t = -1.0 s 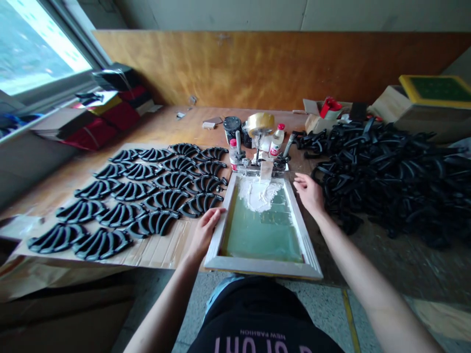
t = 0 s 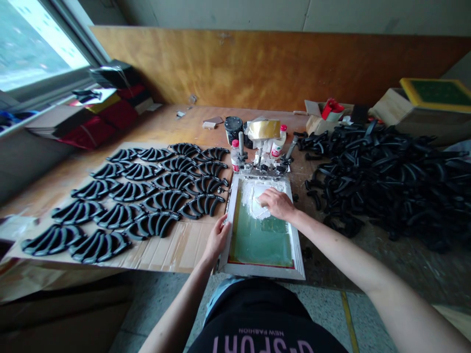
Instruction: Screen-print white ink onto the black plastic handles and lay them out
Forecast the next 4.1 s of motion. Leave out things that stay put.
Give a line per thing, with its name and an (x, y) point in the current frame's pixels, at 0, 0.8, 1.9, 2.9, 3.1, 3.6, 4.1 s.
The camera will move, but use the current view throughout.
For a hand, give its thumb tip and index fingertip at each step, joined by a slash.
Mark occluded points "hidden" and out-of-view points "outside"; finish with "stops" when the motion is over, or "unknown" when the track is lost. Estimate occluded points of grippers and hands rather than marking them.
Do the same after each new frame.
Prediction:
screen-printing frame with yellow edge: (261, 226) (279, 175) (268, 173) (275, 189) (271, 213) (282, 186) (273, 202)
small ink squeegee: (263, 203) (270, 163) stops
curved black plastic handle: hidden (266, 208) (201, 245) stops
curved black plastic handle: hidden hidden (273, 203) (261, 208) (261, 208) (260, 207) hidden
left hand: (231, 222)/(229, 216) (213, 173)/(227, 173) (211, 208)/(211, 216) (219, 185)/(221, 181) (214, 198)/(222, 198) (217, 179)/(221, 174) (214, 191)/(220, 190)
right hand: (267, 206)/(264, 208) (282, 203)/(280, 194) (275, 208)/(272, 203) (257, 215)/(253, 205) unknown

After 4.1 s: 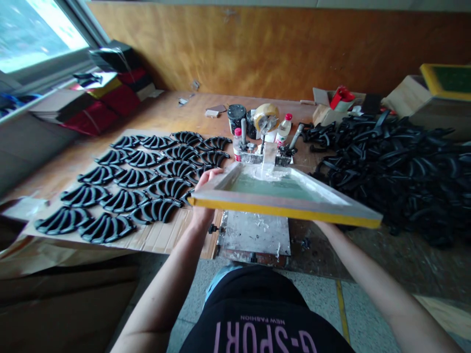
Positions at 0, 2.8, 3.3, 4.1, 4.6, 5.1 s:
screen-printing frame with yellow edge: (274, 191) (282, 166) (282, 166) (262, 215) stops
small ink squeegee: (269, 156) (269, 156) (269, 156) (269, 167) (268, 196) (266, 169)
curved black plastic handle: hidden (327, 192) (270, 196) hidden hidden hidden
left hand: (214, 177)/(221, 176) (188, 242)/(190, 245) (202, 198)/(203, 203) (232, 211)/(229, 202) (231, 210)/(229, 205) (229, 207)/(227, 199)
right hand: (297, 196)/(291, 199) (315, 197)/(320, 194) (277, 200)/(269, 197) (268, 175)/(266, 163) (271, 198)/(268, 203) (265, 175)/(260, 161)

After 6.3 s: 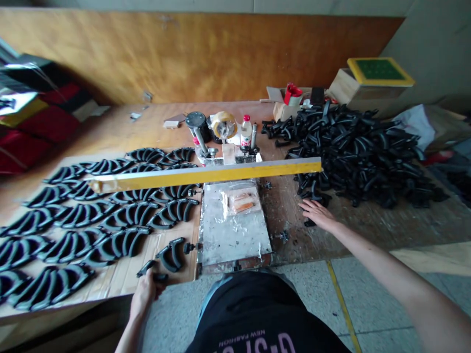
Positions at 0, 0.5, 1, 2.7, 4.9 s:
screen-printing frame with yellow edge: (215, 175) (215, 175) (239, 208) (246, 177) (239, 218)
curved black plastic handle: (150, 271) (158, 260) stops
curved black plastic handle: hidden (239, 199) hidden (148, 266) (148, 266)
left hand: (155, 266)/(160, 281) (167, 210)/(172, 217) (173, 203)/(190, 203) (156, 178)/(177, 174) (183, 216)/(195, 212)
right hand: (307, 213)/(302, 216) (240, 204)/(236, 203) (266, 182)/(261, 178) (256, 186)/(253, 181) unknown

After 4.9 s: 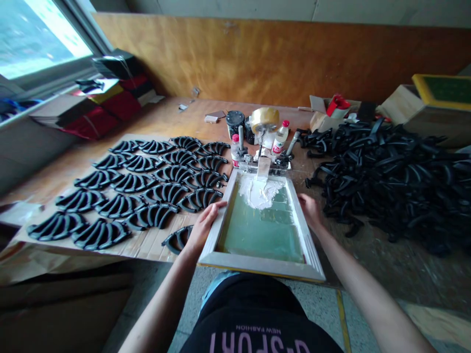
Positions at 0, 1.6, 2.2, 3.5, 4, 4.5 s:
screen-printing frame with yellow edge: (261, 220) (283, 172) (268, 170) stops
curved black plastic handle: hidden (263, 202) (203, 239) (166, 241) stops
left hand: (217, 205)/(225, 204) (209, 162)/(223, 166) (194, 241)/(203, 248) (162, 242)/(169, 253) stops

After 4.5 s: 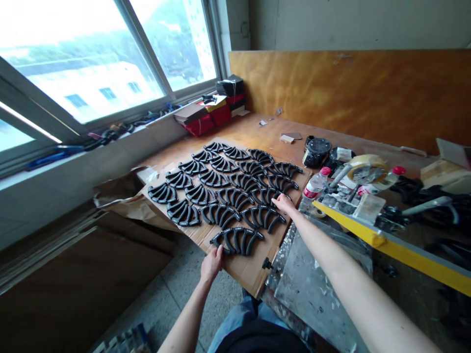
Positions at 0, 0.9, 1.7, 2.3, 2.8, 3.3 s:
left hand: (221, 245)/(222, 258) (218, 246)/(222, 259) (192, 237)/(192, 252) (194, 241)/(194, 255) stops
right hand: (271, 200)/(277, 201) (283, 188)/(289, 188) (284, 187)/(286, 186) (287, 187)/(290, 187) (289, 188)/(289, 191) (282, 187)/(284, 185)

